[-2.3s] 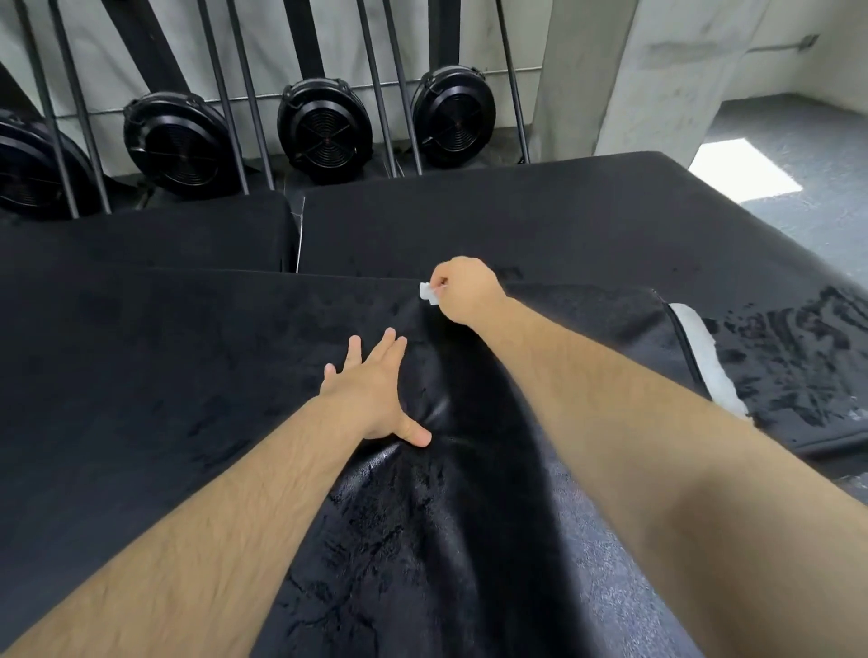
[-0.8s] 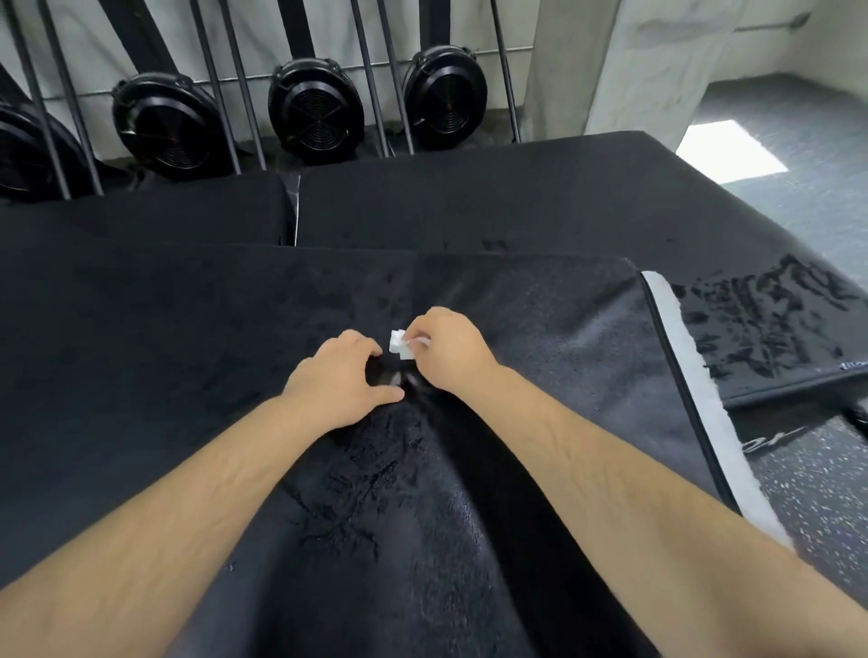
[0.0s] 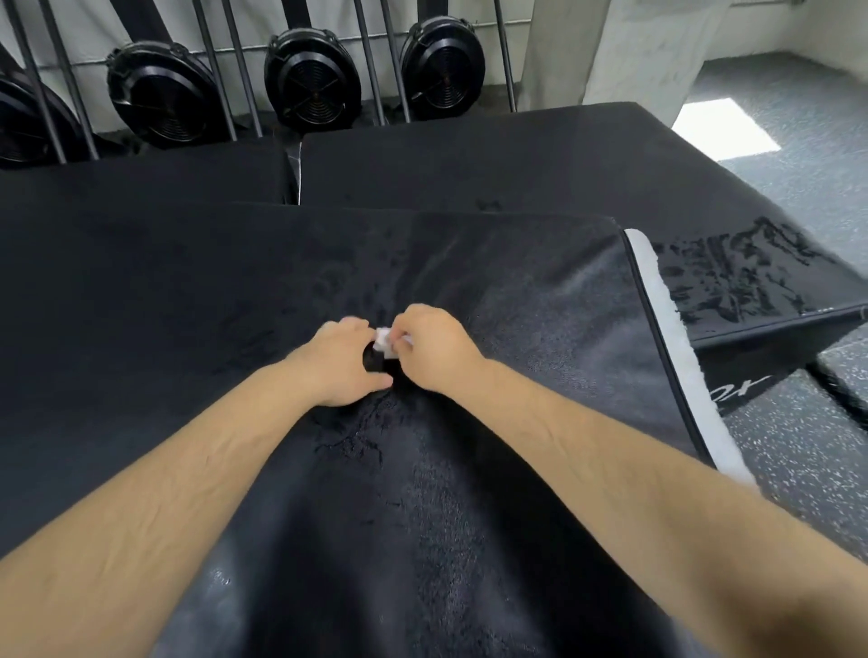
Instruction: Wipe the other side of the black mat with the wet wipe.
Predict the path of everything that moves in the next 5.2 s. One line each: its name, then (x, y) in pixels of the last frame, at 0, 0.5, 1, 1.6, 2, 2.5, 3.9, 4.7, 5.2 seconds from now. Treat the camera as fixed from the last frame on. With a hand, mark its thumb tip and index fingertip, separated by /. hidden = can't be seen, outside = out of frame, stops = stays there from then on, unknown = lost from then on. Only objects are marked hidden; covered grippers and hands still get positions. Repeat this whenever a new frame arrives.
white wet wipe: (387, 342) (407, 358) (420, 369) (407, 424) (397, 424) (396, 444) (399, 639) outside outside
left hand: (390, 372)/(376, 324) (384, 377)/(373, 325) (381, 408)/(376, 358) (370, 450)/(370, 399) (363, 477)/(369, 434) (357, 487)/(365, 439) (347, 555)/(360, 499) (295, 598)/(315, 548) (255, 562)/(269, 527)
right hand: (405, 338)/(396, 340) (426, 352)/(414, 352) (437, 367)/(428, 367) (429, 424)/(414, 423) (418, 422)/(405, 421) (418, 444)/(404, 442) (406, 622)/(389, 630) outside (310, 649)/(290, 657)

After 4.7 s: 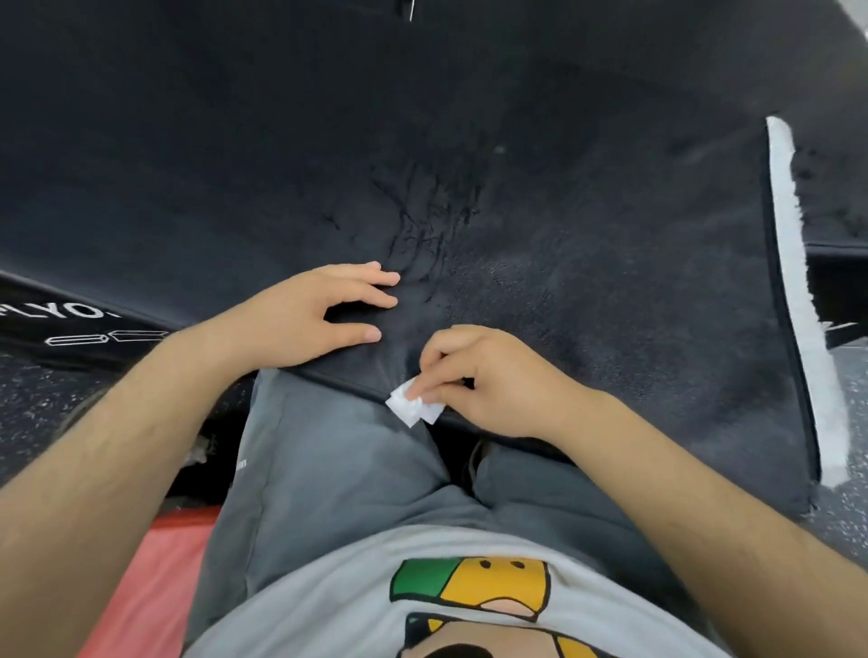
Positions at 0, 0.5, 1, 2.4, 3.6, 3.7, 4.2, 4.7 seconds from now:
white wet wipe: (414, 404) (370, 373) (408, 315) (392, 222) (427, 200) (486, 162) (401, 190) (441, 130)
left hand: (377, 333)/(399, 303) (346, 302)/(363, 276) (350, 296)/(358, 276) (365, 234)/(374, 192) (401, 206)/(384, 157) (396, 206)/(387, 158) (399, 208)/(387, 163) (403, 197)/(388, 163)
right hand: (424, 390)/(407, 388) (387, 367)/(370, 369) (422, 319)/(410, 317) (424, 223)/(410, 224) (451, 212)/(436, 219) (510, 169)/(494, 180) (426, 204)/(414, 207) (460, 130)/(451, 145)

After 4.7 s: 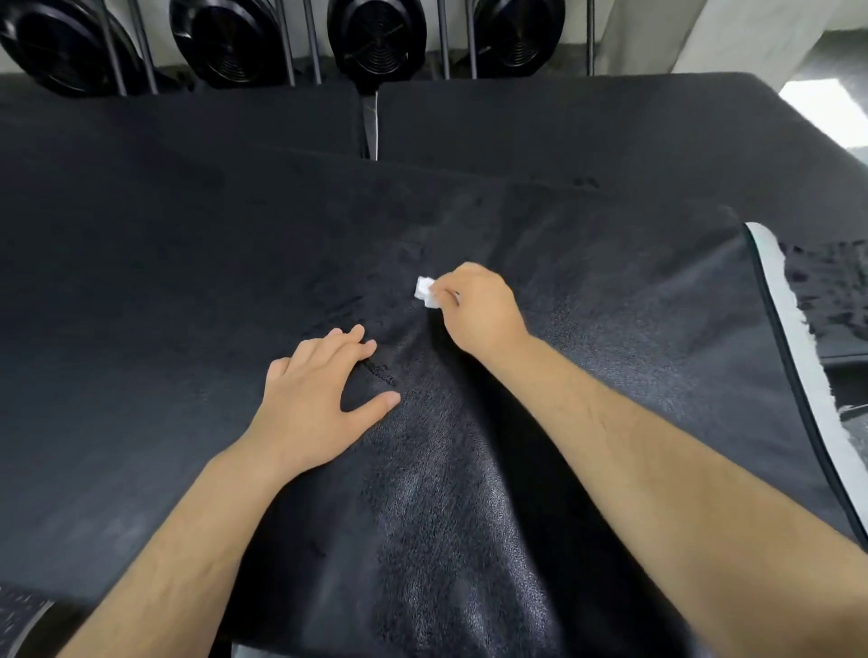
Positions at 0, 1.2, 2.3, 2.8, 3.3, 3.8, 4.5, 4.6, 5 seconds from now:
white wet wipe: (427, 290) (423, 289) (451, 275) (479, 211) (443, 229) (487, 186) (451, 171) (447, 167) (427, 199)
left hand: (400, 393)/(376, 339) (423, 364)/(406, 306) (458, 323)/(429, 265) (458, 320)/(434, 262) (450, 295)/(423, 230) (465, 262)/(445, 199) (465, 262)/(432, 203) (465, 259)/(429, 205) (449, 273)/(427, 208)
right hand: (448, 290)/(439, 301) (460, 308)/(441, 312) (479, 281)/(468, 287) (505, 221)/(499, 229) (466, 234)/(461, 243) (514, 197)/(508, 200) (478, 184)/(473, 183) (474, 180)/(467, 183) (450, 201)/(438, 211)

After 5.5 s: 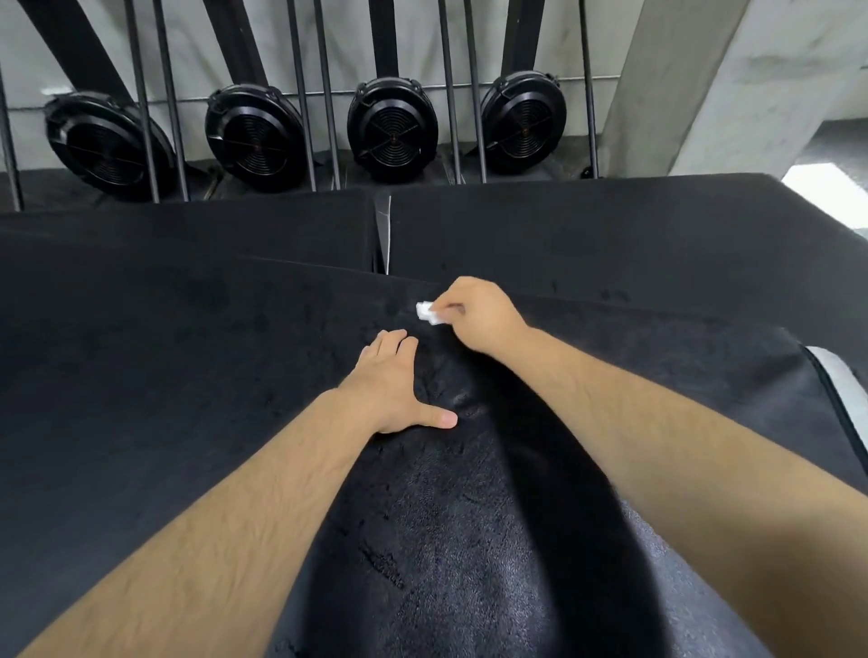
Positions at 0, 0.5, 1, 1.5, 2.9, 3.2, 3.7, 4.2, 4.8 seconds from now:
white wet wipe: (429, 312) (455, 299) (427, 352) (415, 379) (428, 464) (395, 514) (404, 505) (355, 646) (361, 630)
left hand: (456, 418)/(412, 332) (456, 420)/(408, 331) (445, 443)/(410, 371) (438, 460)/(416, 385) (404, 526)/(380, 458) (389, 559)/(374, 481) (364, 562)/(373, 483) (333, 639)/(333, 542) (325, 642)/(332, 550)
right hand: (449, 312)/(436, 319) (482, 299)/(463, 302) (451, 354)/(433, 355) (439, 385)/(428, 388) (453, 472)/(428, 470) (420, 516)/(397, 523) (427, 507)/(403, 520) (388, 649)/(346, 652) (392, 643)/(361, 642)

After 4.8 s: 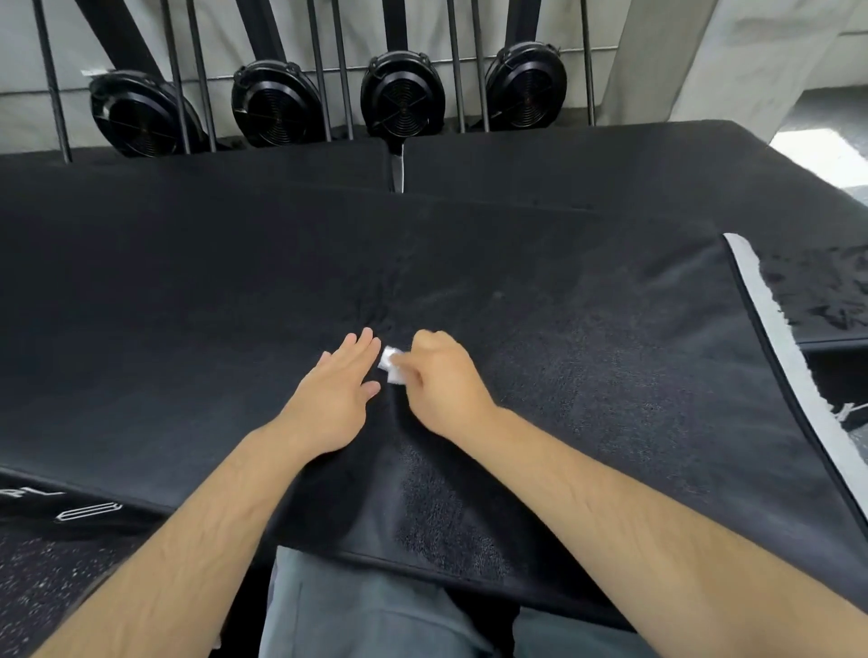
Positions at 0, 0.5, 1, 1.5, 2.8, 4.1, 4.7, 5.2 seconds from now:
white wet wipe: (392, 364) (391, 400) (394, 393) (370, 468) (378, 542) (300, 531) (526, 593) (413, 591)
black mat with white edge: (325, 332) (325, 332) (325, 332) (325, 332) (325, 332) (349, 336) (386, 354) (394, 359)
left hand: (370, 378)/(372, 332) (358, 416)/(356, 365) (356, 427)/(358, 376) (347, 442)/(352, 391) (323, 489)/(347, 440) (252, 527)/(295, 481) (444, 609)/(471, 557) (405, 524)/(428, 519)
right hand: (411, 372)/(392, 371) (407, 395)/(390, 396) (410, 394)/(399, 399) (389, 464)/(371, 476) (394, 522)/(367, 532) (330, 554)/(319, 530) (533, 620)/(520, 601) (431, 578)/(438, 585)

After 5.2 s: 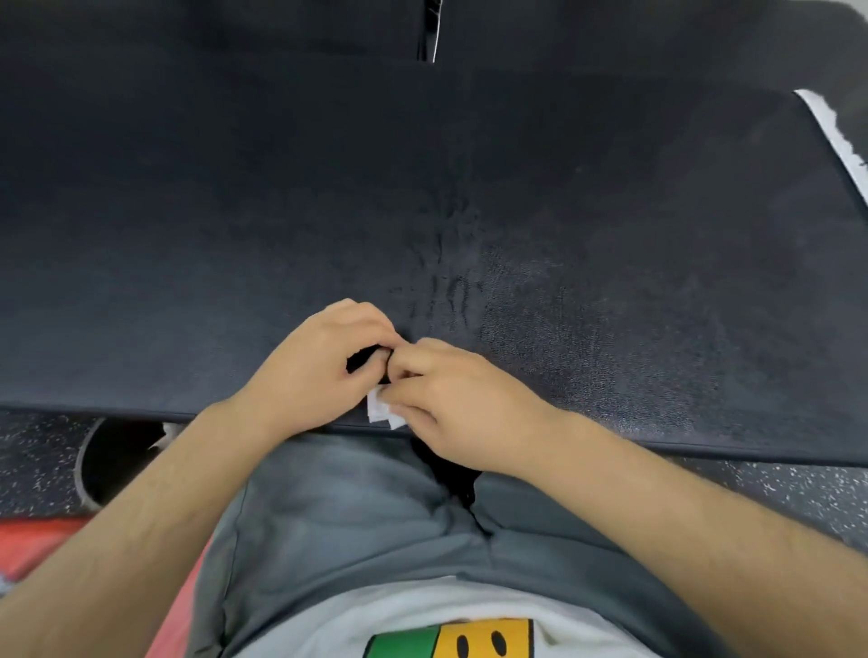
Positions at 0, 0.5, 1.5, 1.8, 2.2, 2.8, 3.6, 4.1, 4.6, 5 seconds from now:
white wet wipe: (384, 408) (407, 362) (427, 336) (426, 333) (438, 309) (421, 302) (416, 258) (439, 217) (428, 221) (464, 204)
left hand: (384, 354)/(406, 353) (376, 360)/(396, 355) (399, 329)/(416, 313) (405, 324)/(415, 283) (406, 326)/(418, 283) (390, 282)/(413, 252) (385, 286)/(411, 268) (401, 263)/(411, 235) (409, 253)/(410, 218) (412, 240)/(414, 212)
right hand: (401, 400)/(408, 409) (419, 359)/(412, 368) (459, 348)/(448, 356) (449, 352)/(438, 357) (477, 332)/(446, 331) (415, 326)/(430, 286) (417, 279)/(428, 242) (430, 237)/(451, 198) (430, 239)/(438, 201) (433, 238)/(449, 222)

